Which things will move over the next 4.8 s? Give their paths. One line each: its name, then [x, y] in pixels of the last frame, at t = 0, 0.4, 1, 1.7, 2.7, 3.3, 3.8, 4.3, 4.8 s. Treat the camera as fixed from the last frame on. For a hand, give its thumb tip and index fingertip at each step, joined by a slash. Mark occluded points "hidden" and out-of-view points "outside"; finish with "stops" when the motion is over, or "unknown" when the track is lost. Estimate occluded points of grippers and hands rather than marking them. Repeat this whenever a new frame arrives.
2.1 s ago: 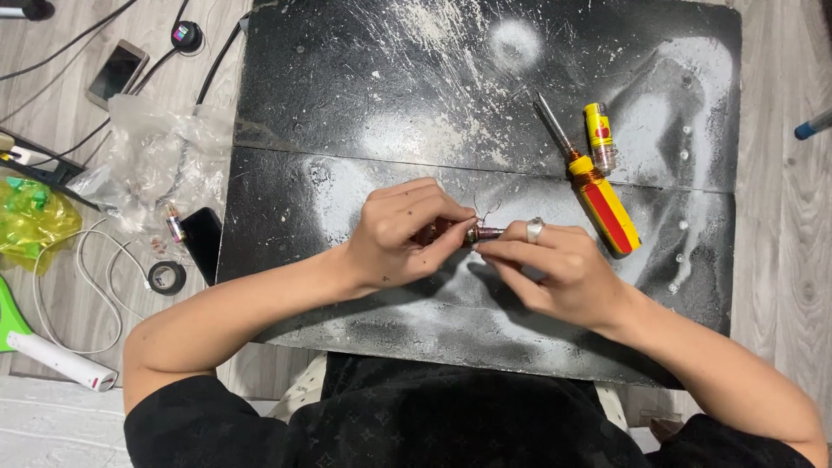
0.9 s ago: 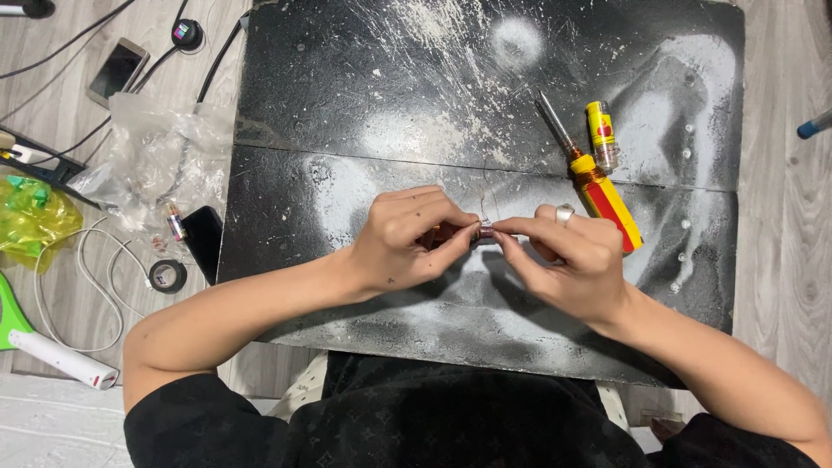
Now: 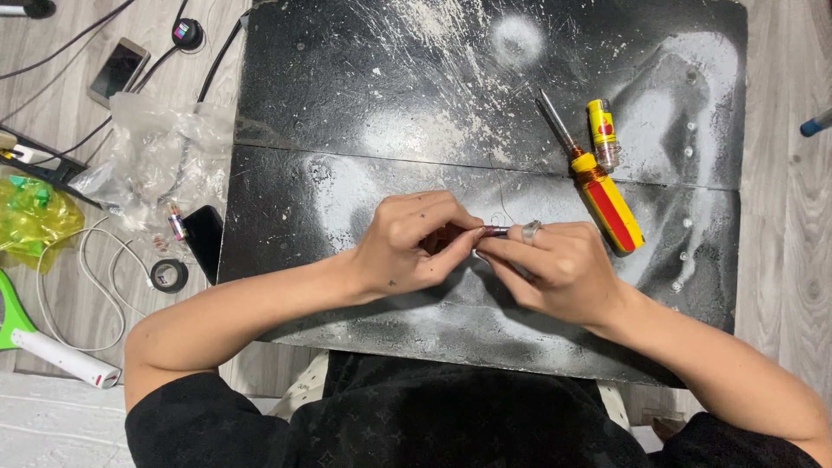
left hand: [480, 229]/[479, 234] [477, 239]/[471, 242] [472, 219]/[468, 223] [481, 217]/[482, 221] [476, 213]/[477, 213] [478, 219]/[480, 221] [484, 220]/[485, 220] [482, 220]/[494, 209] [479, 225]/[488, 230]
right hand: [491, 250]/[483, 255] [493, 250]/[492, 257] [516, 244]/[511, 246] [490, 230]/[488, 228] [501, 224]/[499, 227] [486, 238]/[496, 254] [493, 230]/[492, 227] [496, 228]/[495, 228] [498, 243]/[497, 247]

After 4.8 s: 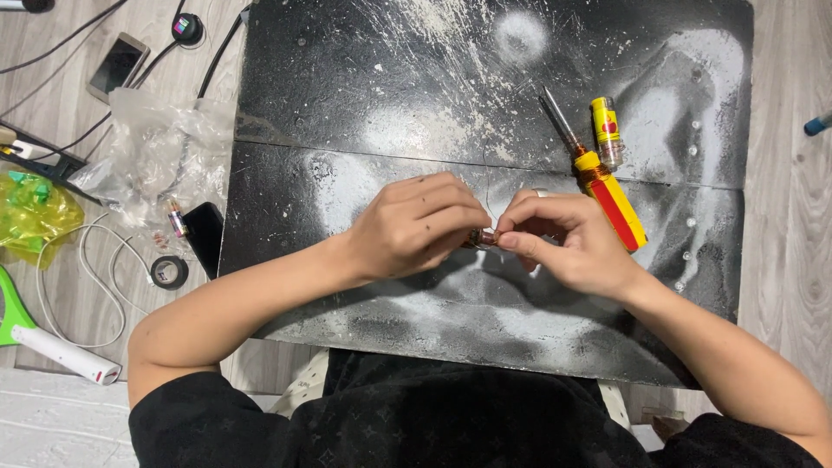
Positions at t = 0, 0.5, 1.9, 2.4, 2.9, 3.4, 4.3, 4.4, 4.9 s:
left hand: [481, 222]/[490, 226] [477, 227]/[489, 222] [473, 230]/[485, 225] [478, 219]/[490, 220] [479, 219]/[480, 222] [478, 242]/[483, 230] [479, 240]/[478, 234] [483, 237]/[485, 232] [483, 233]/[492, 220]
right hand: [499, 239]/[498, 244] [496, 236]/[495, 234] [507, 230]/[500, 237] [510, 231]/[505, 233] [513, 220]/[505, 232] [512, 230]/[503, 233] [504, 234]/[495, 242] [500, 236]/[494, 243] [505, 226]/[498, 238]

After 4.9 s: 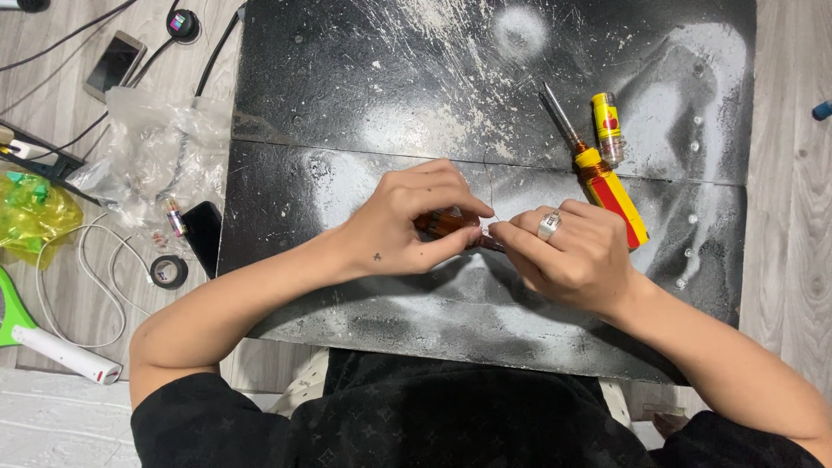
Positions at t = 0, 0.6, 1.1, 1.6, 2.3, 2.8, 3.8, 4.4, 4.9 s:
left hand: [482, 230]/[491, 218] [476, 218]/[478, 222] [480, 225]/[485, 227] [488, 228]/[491, 228] [470, 223]/[483, 223] [480, 218]/[476, 219] [487, 253]/[478, 243] [489, 260]/[499, 223] [482, 231]/[484, 215]
right hand: [505, 223]/[498, 236] [511, 226]/[501, 238] [513, 222]/[504, 234] [515, 222]/[510, 239] [509, 243]/[501, 238] [514, 234]/[510, 234] [497, 231]/[491, 236] [494, 233]/[491, 235] [516, 220]/[510, 230]

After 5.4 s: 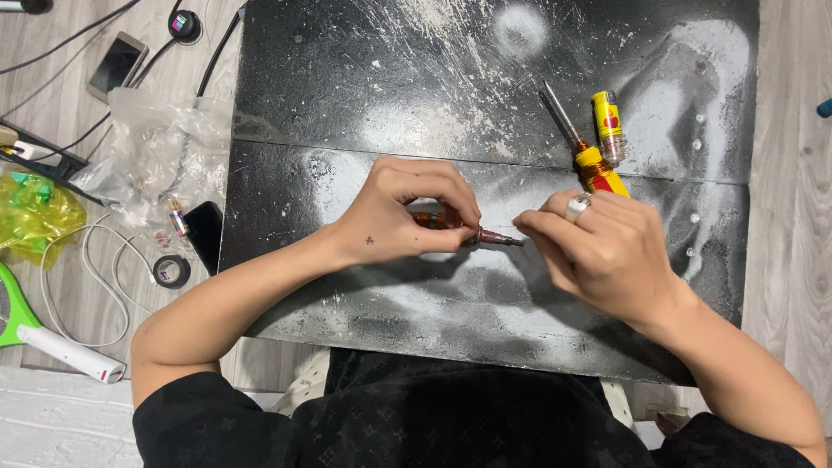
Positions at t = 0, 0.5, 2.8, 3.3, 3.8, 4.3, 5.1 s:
copper-wound motor armature: [455, 227] [459, 233] [462, 225] [473, 229] [458, 203] [453, 201] [468, 230]
thin copper wire: [504, 224] [553, 205] hidden hidden hidden hidden hidden
left hand: [474, 228]/[479, 225] [472, 218]/[464, 210] [467, 240]/[471, 210] [475, 240]/[482, 212] [458, 215]/[456, 185] [456, 217]/[456, 193] [461, 255]/[472, 239]
right hand: [531, 214]/[523, 227] [580, 194]/[581, 195] unknown

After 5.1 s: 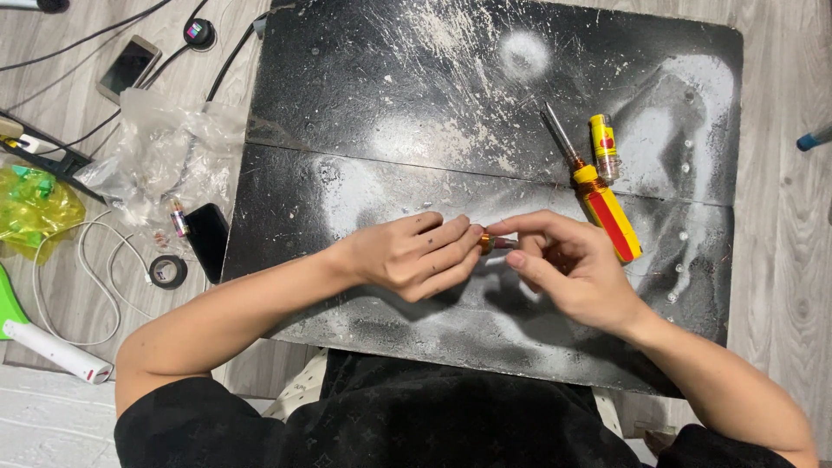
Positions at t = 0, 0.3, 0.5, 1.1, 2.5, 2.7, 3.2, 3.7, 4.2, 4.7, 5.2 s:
copper-wound motor armature: [473, 243] [473, 224] [465, 210] [464, 215] [470, 217] [472, 229] [479, 248] [479, 237] [479, 241] [483, 251] [473, 211]
thin copper wire: hidden hidden [575, 265] [542, 216] hidden hidden hidden hidden hidden hidden [562, 230]
left hand: [466, 267]/[477, 253] [469, 237]/[474, 225] [472, 225]/[477, 187] [464, 242]/[478, 190] [471, 239]/[485, 197] [472, 246]/[492, 205] [471, 260]/[482, 232] [474, 247]/[472, 229] [475, 258]/[470, 228] [488, 264]/[485, 240] [467, 228]/[461, 203]
right hand: [512, 255]/[494, 235] [494, 273]/[473, 272] [481, 277]/[463, 278] [496, 250]/[482, 252] [498, 254]/[486, 251] [496, 253]/[489, 256] [507, 223]/[503, 224] [500, 246]/[500, 249] [497, 260]/[490, 257] [509, 240]/[508, 237] [499, 260]/[488, 256]

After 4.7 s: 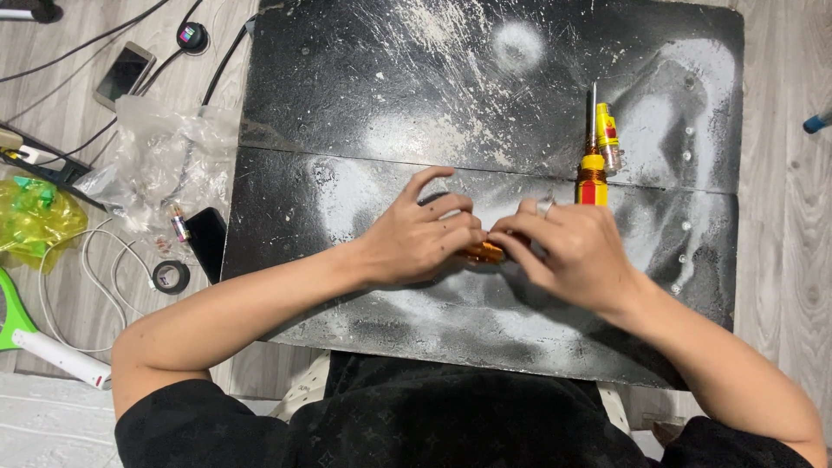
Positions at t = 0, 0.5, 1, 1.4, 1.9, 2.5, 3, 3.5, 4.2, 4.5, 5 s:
copper-wound motor armature: [478, 247] [468, 207] [480, 250] [478, 236] [472, 221] [481, 236] [472, 222] [487, 261] [473, 226] [486, 266] [484, 237]
red and yellow screwdriver: [593, 182] [593, 182] [593, 182] [593, 182] [593, 182] [593, 182] [593, 182] [593, 182] [593, 182] [593, 182] [575, 191]
left hand: [484, 260]/[481, 236] [463, 224]/[456, 198] [475, 263]/[477, 235] [478, 246]/[478, 227] [466, 239]/[463, 207] [478, 243]/[478, 228] [464, 242]/[459, 209] [484, 264]/[488, 247] [465, 246]/[463, 214] [482, 271]/[486, 254] [481, 238]/[481, 230]
right hand: [504, 235]/[503, 232] [495, 255]/[484, 252] [503, 218]/[500, 220] [498, 257]/[495, 257] [493, 254]/[490, 255] [508, 245]/[508, 247] [488, 260]/[479, 259] [505, 228]/[502, 229] [491, 259]/[492, 264] [502, 230]/[503, 231] [509, 239]/[516, 250]

